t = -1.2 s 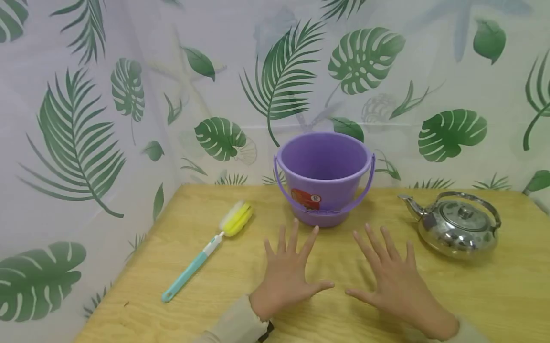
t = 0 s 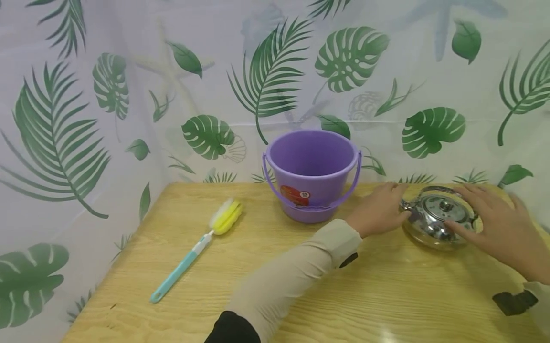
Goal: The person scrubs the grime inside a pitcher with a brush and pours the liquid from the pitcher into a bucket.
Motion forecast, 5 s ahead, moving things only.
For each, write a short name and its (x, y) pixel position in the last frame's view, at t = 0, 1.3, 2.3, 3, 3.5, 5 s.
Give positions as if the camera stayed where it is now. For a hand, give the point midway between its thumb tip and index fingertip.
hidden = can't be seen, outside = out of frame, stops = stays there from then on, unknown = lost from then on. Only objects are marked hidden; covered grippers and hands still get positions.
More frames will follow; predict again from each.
round steel teapot lid: (443, 207) (445, 208) (445, 207) (445, 208) (445, 207) (433, 201)
left hand: (407, 196) (422, 196) (416, 203) (414, 204) (424, 208) (413, 215)
right hand: (440, 202) (459, 205) (464, 212) (463, 215) (455, 212) (438, 212)

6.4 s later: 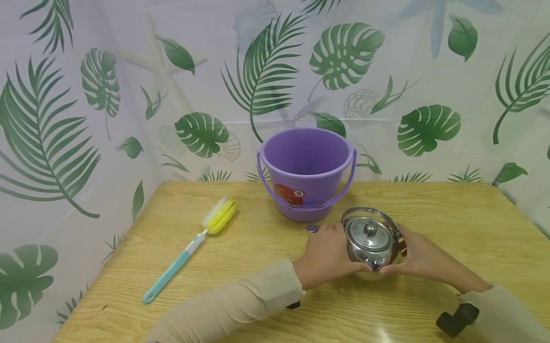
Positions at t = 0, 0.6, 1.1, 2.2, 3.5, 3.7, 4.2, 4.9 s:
left hand: (356, 243) (354, 244) (354, 231) (371, 221) (373, 225) (372, 224) (373, 224) (372, 217)
right hand: (381, 238) (378, 239) (380, 239) (393, 226) stops

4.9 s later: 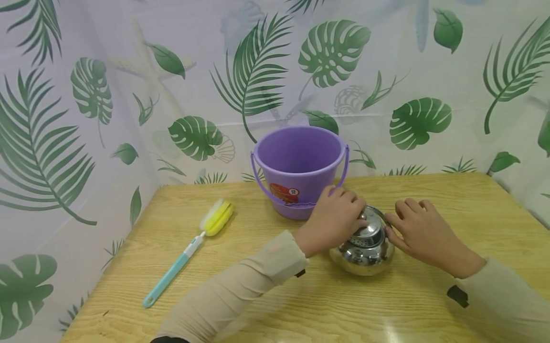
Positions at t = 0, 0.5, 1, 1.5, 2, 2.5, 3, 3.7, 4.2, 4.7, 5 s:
round steel teapot lid: (364, 223) (343, 224) (299, 221) (266, 224) (254, 232) (254, 237) (253, 240) stops
left hand: (366, 212) (345, 213) (306, 212) (276, 217) (267, 225) (267, 229) (265, 232) (266, 233) (271, 222) (281, 212) (303, 211)

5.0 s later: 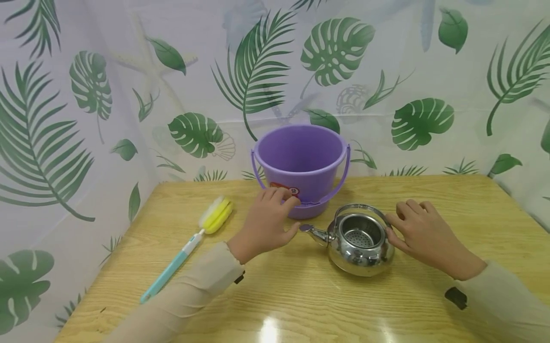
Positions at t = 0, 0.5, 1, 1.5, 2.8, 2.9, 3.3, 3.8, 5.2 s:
steel tea strainer basket: (361, 232) (361, 232) (361, 232) (361, 232) (363, 229) (363, 229) (364, 229) (364, 225) (294, 195)
left hand: (304, 210) (352, 227) (372, 243) (371, 245) (365, 237) (366, 237) (367, 236) (370, 234) (305, 206)

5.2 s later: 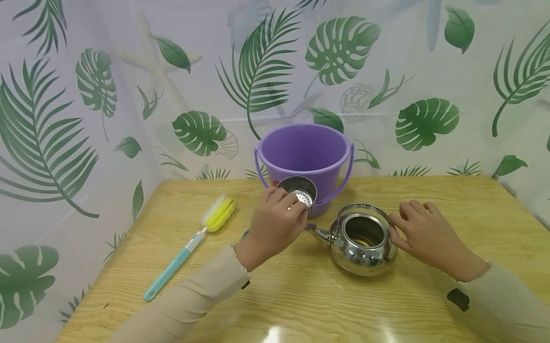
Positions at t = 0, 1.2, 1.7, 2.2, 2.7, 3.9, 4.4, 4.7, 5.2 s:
steel tea strainer basket: (297, 194) (284, 224) (291, 230) (293, 232) (293, 234) stops
left hand: (308, 205) (297, 229) (304, 233) (304, 236) (303, 241) (295, 234) (281, 228) (268, 220) (243, 214)

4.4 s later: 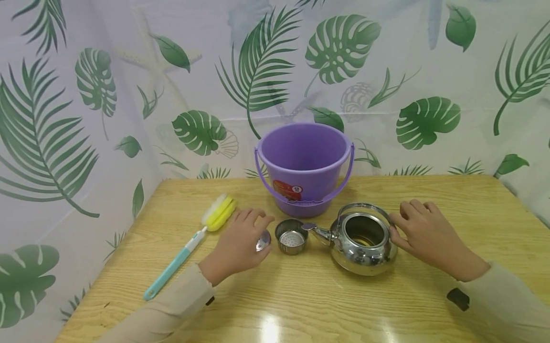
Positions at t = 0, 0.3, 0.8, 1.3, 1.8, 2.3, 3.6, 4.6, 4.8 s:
yellow sponge brush with teal handle: (192, 245) (192, 245) (192, 245) (192, 245) (192, 245) (193, 243) (185, 238) (180, 229) (177, 228)
left hand: (281, 227) (268, 219) (243, 214) (226, 218) (216, 224) (209, 234) (199, 233) (196, 228) (194, 226)

